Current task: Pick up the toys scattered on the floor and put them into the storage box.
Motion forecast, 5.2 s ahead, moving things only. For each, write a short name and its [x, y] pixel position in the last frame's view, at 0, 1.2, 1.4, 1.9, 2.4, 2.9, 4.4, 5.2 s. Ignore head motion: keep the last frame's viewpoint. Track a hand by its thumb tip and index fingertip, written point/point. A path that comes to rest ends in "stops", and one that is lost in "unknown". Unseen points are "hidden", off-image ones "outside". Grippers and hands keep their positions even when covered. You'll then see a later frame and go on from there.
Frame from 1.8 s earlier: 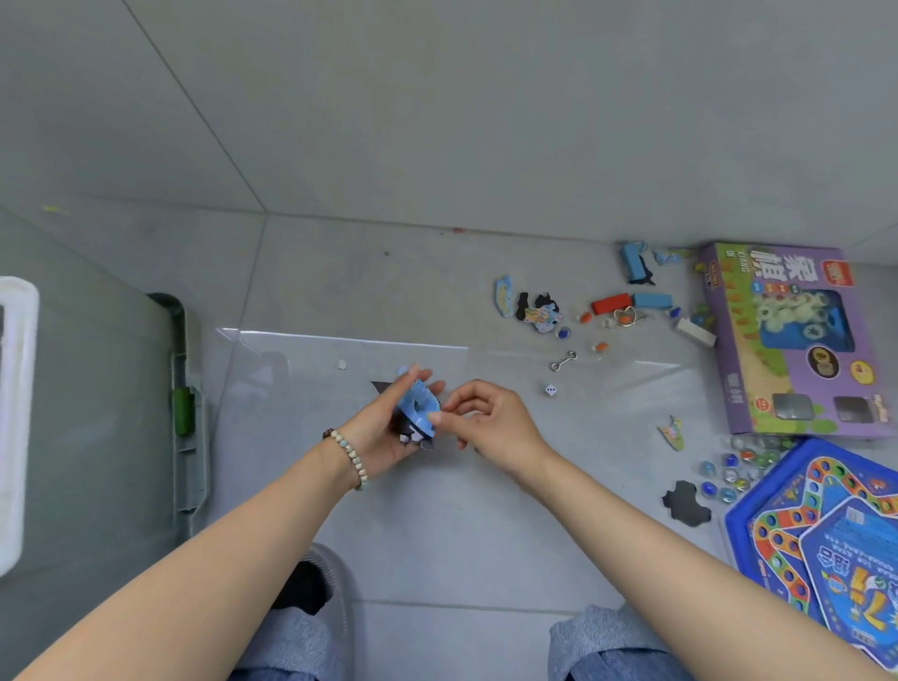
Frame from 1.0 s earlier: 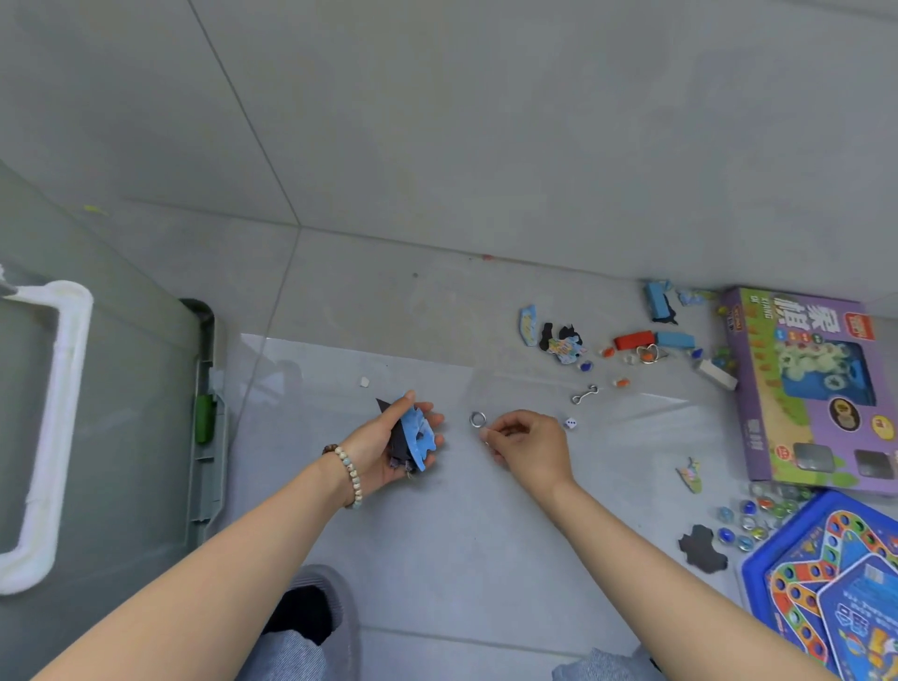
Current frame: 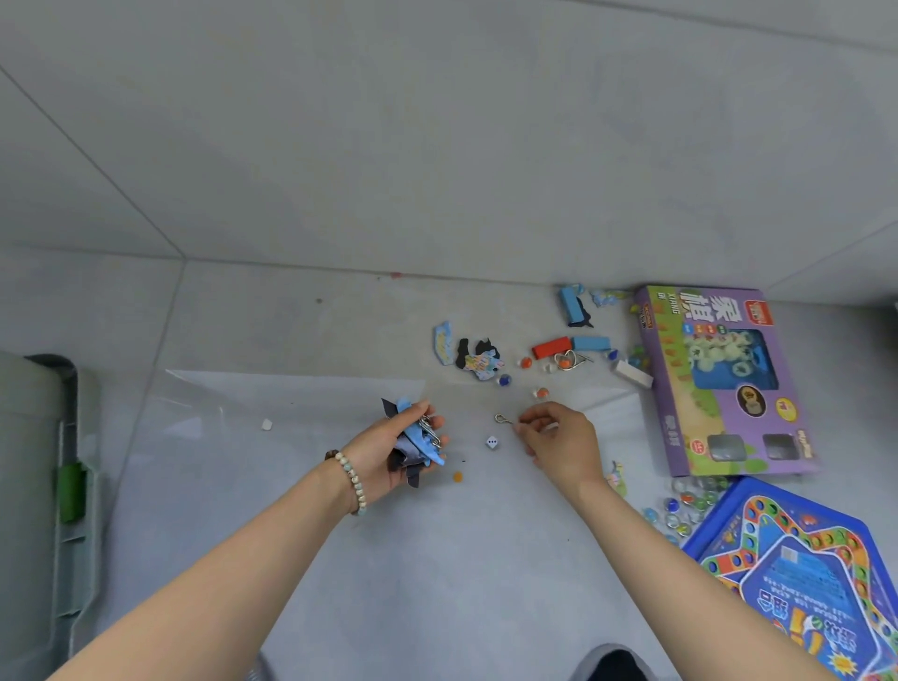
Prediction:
bunch of blue and black flat puzzle pieces: [414, 441] [442, 444] [430, 427] [394, 404] [391, 405] [369, 397] hidden hidden
small metal ring puzzle: [429, 428] [456, 428] [447, 419] [411, 399] hidden hidden hidden hidden
double-loop metal puzzle piece: [508, 421] [502, 412] [441, 402] [406, 383] hidden hidden hidden hidden
black and multicolored cartoon cutout: [480, 358] [480, 358] [480, 358] [477, 358] [399, 385] [372, 387] hidden hidden
left hand: [431, 406]/[436, 413] [449, 395]/[470, 410] [435, 375]/[458, 392] [405, 367]/[417, 373] [377, 338]/[416, 353] [368, 339]/[389, 354] unknown
right hand: [517, 426]/[519, 423] [502, 416]/[500, 423] [473, 386]/[479, 387] [473, 373]/[493, 344] [415, 360]/[426, 354] [439, 346]/[449, 327] unknown

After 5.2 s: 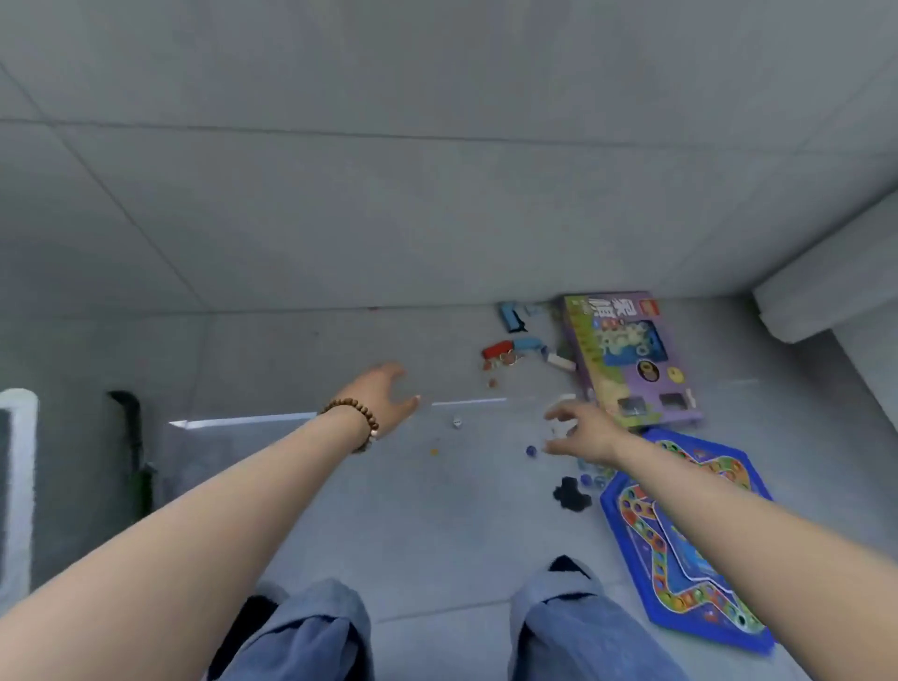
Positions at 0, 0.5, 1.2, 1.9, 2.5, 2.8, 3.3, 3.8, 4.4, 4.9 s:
white die: [456, 421] [456, 422] [443, 389] [450, 385] [421, 359] hidden hidden hidden [451, 410] [439, 419]
dark blue marble: [530, 451] [525, 437] hidden hidden hidden hidden hidden [431, 357] [451, 401] [436, 412]
orange marble: [487, 365] [487, 365] [487, 365] [487, 365] [487, 365] [433, 339] [435, 346] [437, 353] [458, 399] [443, 410]
orange marble: [491, 383] [491, 383] [491, 383] [500, 365] [498, 357] [493, 351] [492, 352] [487, 361] [480, 374] hidden
orange marble: [507, 359] [507, 359] hidden hidden hidden hidden hidden hidden [477, 350] [446, 302]
left hand: [417, 394]/[401, 367] [458, 420]/[458, 410] [439, 364]/[445, 374] [450, 368]/[465, 369] [424, 346]/[426, 334] [437, 340]/[437, 332] [439, 339]/[443, 342] [432, 344]/[439, 352] [453, 389]/[467, 392] [440, 392]/[451, 400]
right hand: [541, 451]/[543, 421] [522, 447]/[522, 438] [496, 373]/[506, 353] [492, 370]/[487, 360] [485, 359]/[489, 347] [481, 351]/[481, 345] [480, 352]/[479, 347] [483, 341]/[482, 335] [477, 351]/[463, 349] [549, 399]/[537, 399]

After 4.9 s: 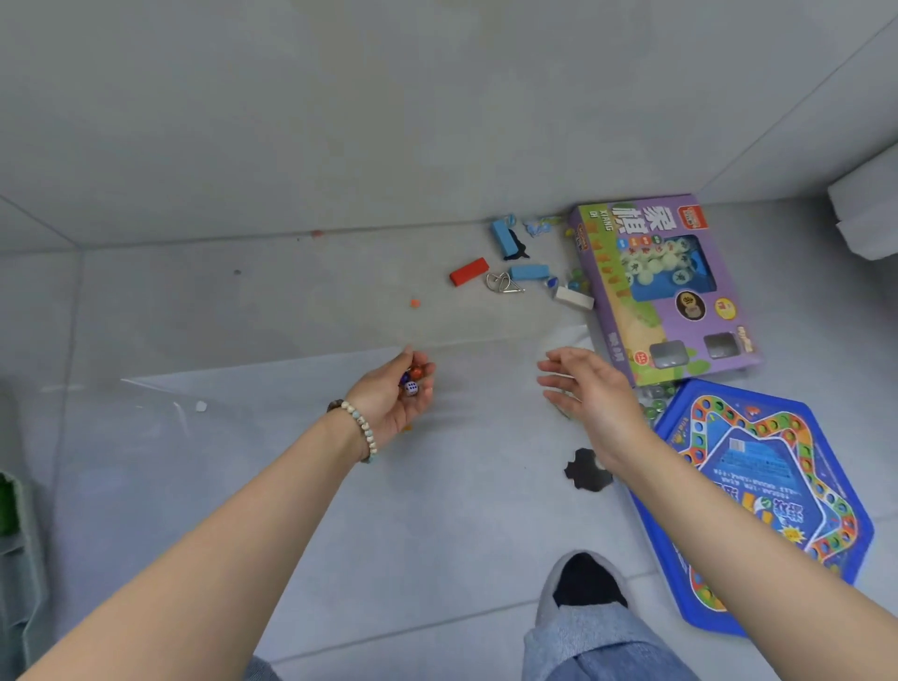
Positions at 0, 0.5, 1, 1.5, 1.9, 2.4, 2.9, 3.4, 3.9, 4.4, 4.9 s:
white die: [411, 388] [348, 386] [342, 369] [352, 341] [401, 309] [428, 300] [434, 297] [420, 310] [430, 307] [444, 318] [467, 325]
dark blue marble: [406, 379] [384, 363] [363, 346] [342, 331] [392, 295] [422, 287] hidden hidden hidden hidden hidden
orange marble: [417, 374] [353, 369] [340, 349] [348, 317] [399, 285] [432, 275] hidden hidden hidden hidden hidden
light blue block: [504, 237] [504, 237] [504, 237] [504, 237] [504, 237] [504, 236] [435, 273] [426, 289] [436, 285] [450, 297] [477, 306]
small black flat cutout: [519, 248] [519, 248] [519, 248] [519, 248] [518, 245] [517, 242] [447, 266] [441, 287] [452, 284] [464, 295] [489, 304]
red block: [469, 271] [469, 271] [469, 271] [469, 271] [469, 271] [469, 271] [469, 271] [469, 271] [536, 246] [569, 256] [592, 298]
light blue block: [529, 272] [529, 272] [529, 272] [529, 272] [529, 272] [529, 272] [529, 272] [525, 266] [521, 259] [555, 254] [572, 293]
left hand: [411, 349]/[426, 360] [353, 354]/[370, 349] [347, 335]/[363, 330] [339, 300]/[369, 300] [391, 271]/[410, 274] [423, 264]/[443, 268] [406, 254]/[444, 258] [425, 266]/[435, 274] [434, 263]/[446, 271] [448, 274]/[458, 282] [475, 282]/[484, 291]
right hand: [562, 354]/[546, 355] [441, 334]/[453, 308] [410, 282]/[433, 275] [385, 257]/[380, 247] [504, 224]/[505, 221] [502, 242]/[517, 246] [456, 255]/[471, 254] [469, 269]/[479, 265] [530, 251]/[537, 244] [560, 266]/[561, 259] [584, 310]/[587, 295]

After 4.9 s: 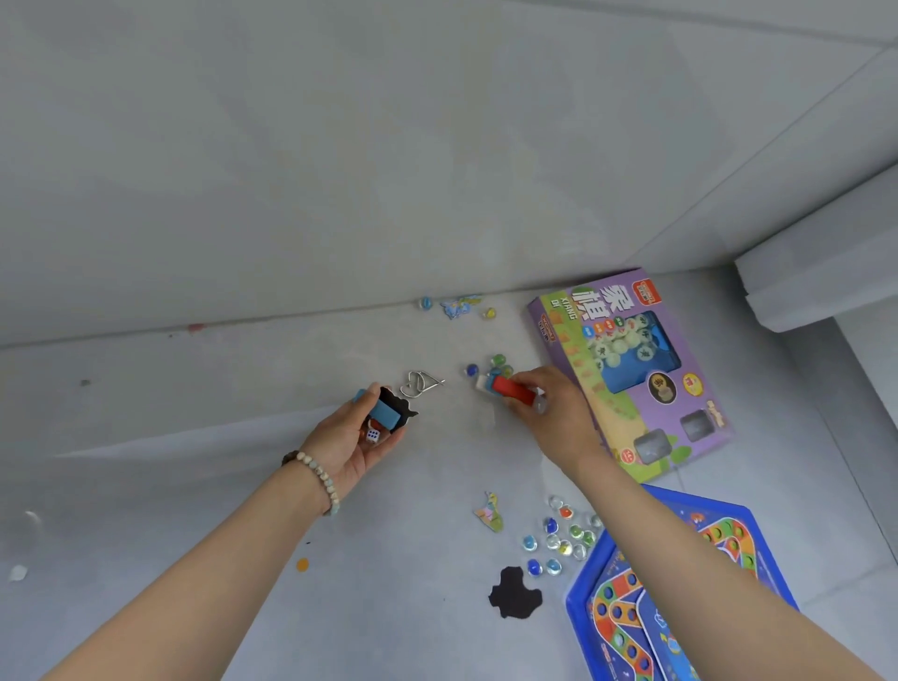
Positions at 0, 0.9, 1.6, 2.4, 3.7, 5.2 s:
white die: [372, 435] [401, 509] hidden hidden hidden hidden
light blue block: [383, 413] [414, 482] [458, 582] [429, 552] [279, 438] hidden
small black flat cutout: [398, 407] [433, 478] [475, 610] [447, 540] [298, 426] hidden
red block: [514, 389] [561, 503] [564, 551] [567, 602] hidden hidden
light blue block: [494, 381] [533, 471] [572, 622] [576, 572] [460, 387] hidden
white block: [485, 385] [562, 471] [569, 650] [561, 663] hidden hidden
large black flat cutout: [515, 594] [515, 594] [515, 590] [486, 543] [333, 437] hidden
left hand: [381, 384]/[392, 394] [417, 456]/[427, 466] [486, 588]/[477, 586] [435, 516]/[453, 524] [311, 432]/[308, 418] unknown
right hand: [506, 400]/[509, 383] [549, 450]/[534, 449] [526, 600]/[545, 592] [516, 561]/[531, 577] [409, 382]/[427, 388] unknown

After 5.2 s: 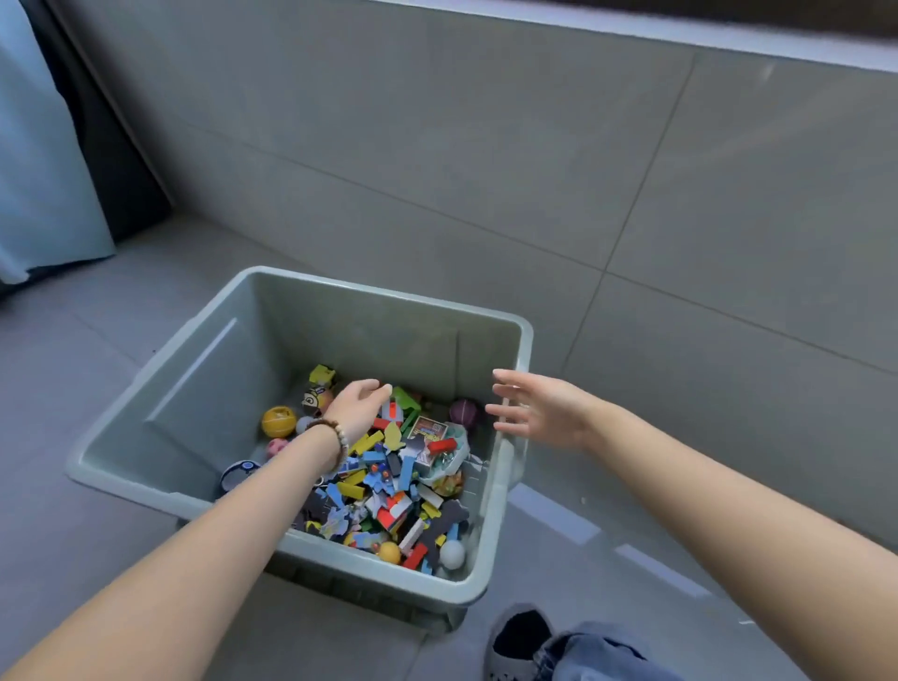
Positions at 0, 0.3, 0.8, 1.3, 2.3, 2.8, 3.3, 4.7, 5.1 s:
dark blue marble: [873, 592] [873, 592] [873, 592] [873, 592] [829, 566] [826, 555] [817, 543] hidden hidden
teal marble: [894, 609] [894, 609] [894, 609] [894, 609] [838, 558] [833, 549] [824, 536] hidden hidden
green marble: outside outside outside outside outside [870, 577] [814, 533] hidden hidden
yellow marble: outside outside outside outside [855, 580] [826, 559] [820, 549] [801, 540] [812, 553]
yellow marble: outside outside outside outside outside outside hidden [794, 546] [805, 560]
light blue marble: [838, 522] [838, 522] [838, 522] [838, 522] [838, 522] [838, 522] [838, 522] [788, 528] [805, 552]
left hand: [390, 383]/[379, 380] [565, 348]/[551, 334] [806, 527]/[774, 497] [876, 603]/[872, 576] [846, 550]/[868, 565] [835, 539]/[854, 547] [816, 515]/[842, 532] [807, 514]/[824, 528] [824, 532]/[839, 541]
right hand: [492, 376]/[491, 377] [736, 403]/[720, 392] outside outside outside outside [860, 532]/[859, 530] [859, 554]/[880, 561] [865, 567]/[889, 573]

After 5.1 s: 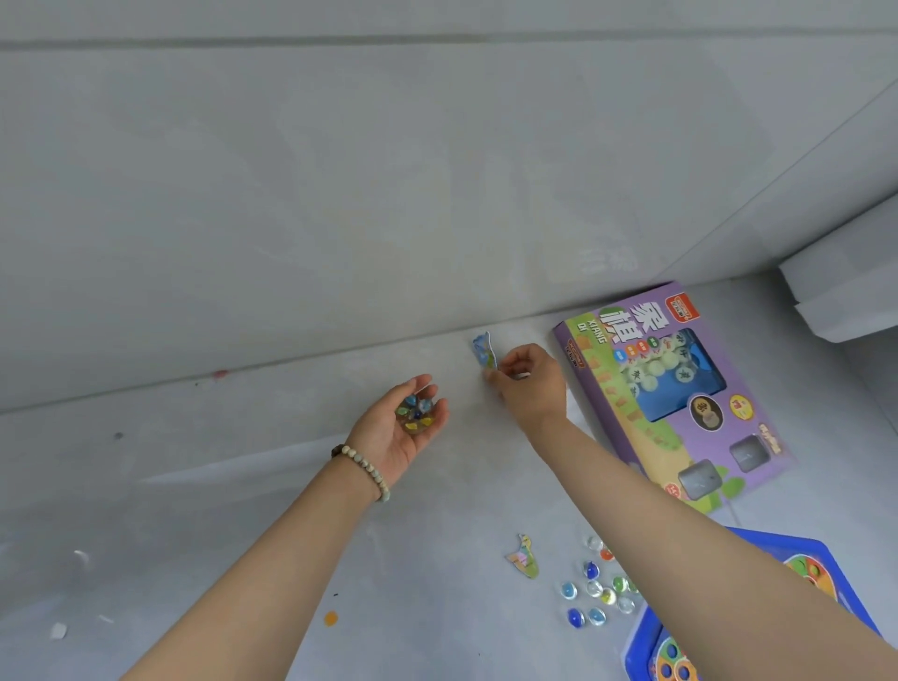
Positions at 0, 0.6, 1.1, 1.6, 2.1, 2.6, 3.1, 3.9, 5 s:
blue and green cartoon cutout: [485, 351] [445, 499] [453, 610] [438, 617] [472, 607] [487, 608] [489, 614] [479, 621] [488, 622]
small green and pink cutout: [523, 557] [523, 557] [523, 557] [528, 554] [462, 590] [476, 592] [477, 599] hidden hidden
green glass marble: hidden hidden hidden [639, 554] [637, 545] [635, 536] [679, 594] hidden hidden
green glass marble: hidden hidden hidden [653, 568] [652, 559] [650, 551] [693, 627] hidden hidden
clear white marble: [593, 542] [593, 542] [593, 542] [593, 542] [593, 542] [593, 542] [593, 542] hidden [687, 638]
clear marble with orange core: [606, 553] [606, 553] [606, 553] [606, 553] [606, 553] [606, 553] [606, 553] [606, 553] [681, 608]
left hand: [419, 378]/[434, 381] [445, 444]/[465, 459] [457, 543]/[478, 564] [434, 554]/[465, 574] [468, 548]/[499, 567] [485, 549]/[515, 567] [486, 554]/[516, 572] [482, 561]/[509, 578] [493, 561]/[517, 581]
right hand: [485, 371]/[503, 367] [592, 477]/[598, 481] [576, 565]/[581, 540] [514, 563]/[527, 545] [615, 546]/[618, 534] [627, 537]/[619, 512] [693, 531]/[676, 562] [633, 505]/[634, 531] [657, 544]/[664, 591]

